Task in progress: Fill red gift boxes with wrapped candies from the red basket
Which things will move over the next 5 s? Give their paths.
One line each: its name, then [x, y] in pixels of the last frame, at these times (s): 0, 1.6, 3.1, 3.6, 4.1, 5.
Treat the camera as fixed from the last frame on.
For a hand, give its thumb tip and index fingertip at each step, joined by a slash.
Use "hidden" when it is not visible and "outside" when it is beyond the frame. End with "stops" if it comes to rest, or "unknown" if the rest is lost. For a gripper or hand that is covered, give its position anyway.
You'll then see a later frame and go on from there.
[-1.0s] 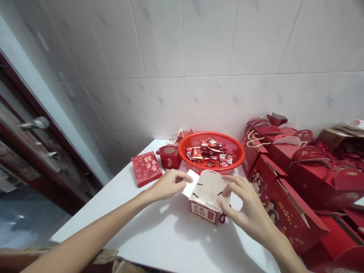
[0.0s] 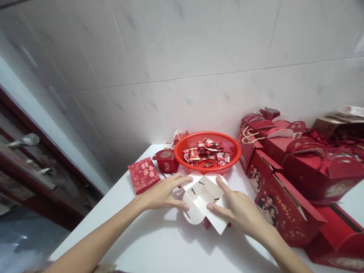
left hand: [190, 207]/[193, 180] [193, 144]/[197, 146] [205, 172]/[214, 173] [197, 173]/[198, 170] [194, 172]/[197, 169] [209, 154]/[211, 145]

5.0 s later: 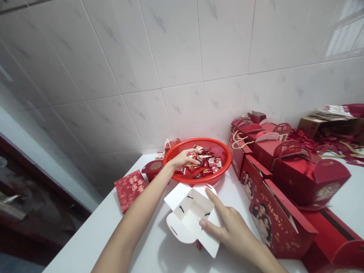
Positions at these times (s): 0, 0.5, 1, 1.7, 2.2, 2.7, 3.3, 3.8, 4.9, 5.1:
small red gift box with cord handle: [193, 215] [196, 220] [195, 219] [193, 217] [193, 217] [193, 217] [194, 216] [195, 220] [192, 229] [193, 229]
handful of red and gold wrapped candies: [191, 162] [187, 180] [197, 213] [198, 213] [198, 213] [198, 213] [198, 213] [198, 213] hidden hidden
small bunch of red wrapped candies: hidden hidden hidden hidden hidden hidden [190, 166] [196, 226] hidden hidden
left hand: [200, 164]/[202, 154] [192, 188]/[200, 173] [200, 193]/[204, 188] [192, 179]/[199, 170] [197, 178]/[197, 178] [190, 184]/[196, 182] [196, 167]/[197, 163] [183, 199]/[188, 193] [188, 226]/[189, 215] [192, 223]/[188, 197]
right hand: [203, 221]/[206, 188] [204, 220]/[207, 188] [202, 220]/[206, 189] [203, 221]/[207, 188] [203, 222]/[206, 189] [203, 221]/[206, 189] [203, 221]/[206, 189] [202, 221]/[206, 189] [205, 212]/[206, 191] [206, 212]/[209, 190]

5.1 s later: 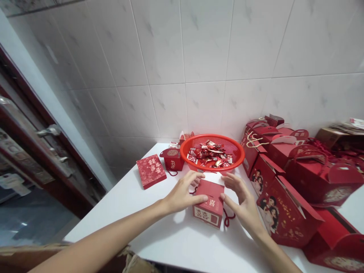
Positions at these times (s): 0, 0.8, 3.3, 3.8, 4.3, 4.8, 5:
flat red patterned gift box with gold characters: [151, 171] [151, 171] [153, 172] [154, 169] [171, 180] [207, 193] [207, 195]
left hand: [209, 198]/[205, 179] [210, 200]/[206, 188] [163, 169]/[165, 166] [153, 183]/[163, 173] [167, 152]/[165, 163] [200, 171]/[201, 168] [200, 175]/[201, 178]
right hand: [221, 192]/[225, 175] [215, 213]/[221, 190] [306, 216]/[311, 192] [227, 198]/[220, 186] [218, 200]/[212, 182] [220, 194]/[214, 181] [220, 190]/[216, 182]

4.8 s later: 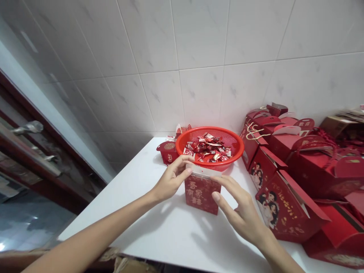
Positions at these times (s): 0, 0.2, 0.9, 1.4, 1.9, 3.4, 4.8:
flat red patterned gift box with gold characters: [202, 191] [204, 193] [209, 192] [209, 189] [211, 189] [214, 187] [216, 184]
left hand: [194, 168]/[196, 165] [194, 172]/[195, 176] [203, 161]/[202, 160] [207, 164]/[211, 166] [214, 149]/[213, 152] [212, 139]/[211, 143] [217, 155]/[212, 152]

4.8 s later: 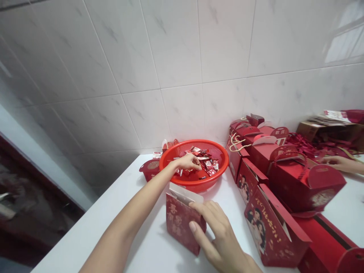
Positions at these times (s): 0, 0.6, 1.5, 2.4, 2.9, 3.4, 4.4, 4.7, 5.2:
flat red patterned gift box with gold characters: [185, 219] [187, 232] [185, 235] [190, 228] [189, 225] [185, 227] stops
handful of red wrapped candies: [190, 167] [182, 163] [178, 202] [187, 200] hidden hidden hidden hidden hidden
left hand: [203, 171]/[198, 169] [197, 170]/[193, 168] [182, 214]/[188, 199] [194, 184]/[197, 185] [196, 197]/[200, 196] [174, 164]/[178, 165] unknown
right hand: [194, 222]/[189, 209] [193, 220]/[199, 222] [190, 224]/[194, 221] [195, 215]/[200, 203] [196, 216]/[199, 204] [192, 224]/[194, 218] [197, 218]/[194, 212] stops

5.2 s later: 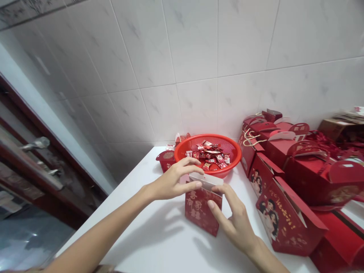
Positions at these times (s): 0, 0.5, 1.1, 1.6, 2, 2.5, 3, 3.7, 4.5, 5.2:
flat red patterned gift box with gold characters: [204, 205] [212, 199] [209, 199] [208, 206] [211, 204] [209, 190] [205, 196] [200, 183] [203, 200] [206, 207]
left hand: [201, 185]/[204, 178] [197, 196]/[203, 202] [200, 189]/[202, 167] [203, 189]/[205, 179] [204, 198]/[209, 184] [201, 188]/[203, 178] [197, 177]/[197, 165] [187, 171]/[186, 166] [199, 187]/[203, 181] [199, 187]/[201, 189]
right hand: [212, 200]/[211, 194] [212, 203]/[220, 176] [216, 192]/[217, 180] [216, 191]/[214, 189] [222, 188]/[221, 188] [217, 192]/[215, 185] [213, 195]/[212, 191] [210, 199]/[213, 180] unknown

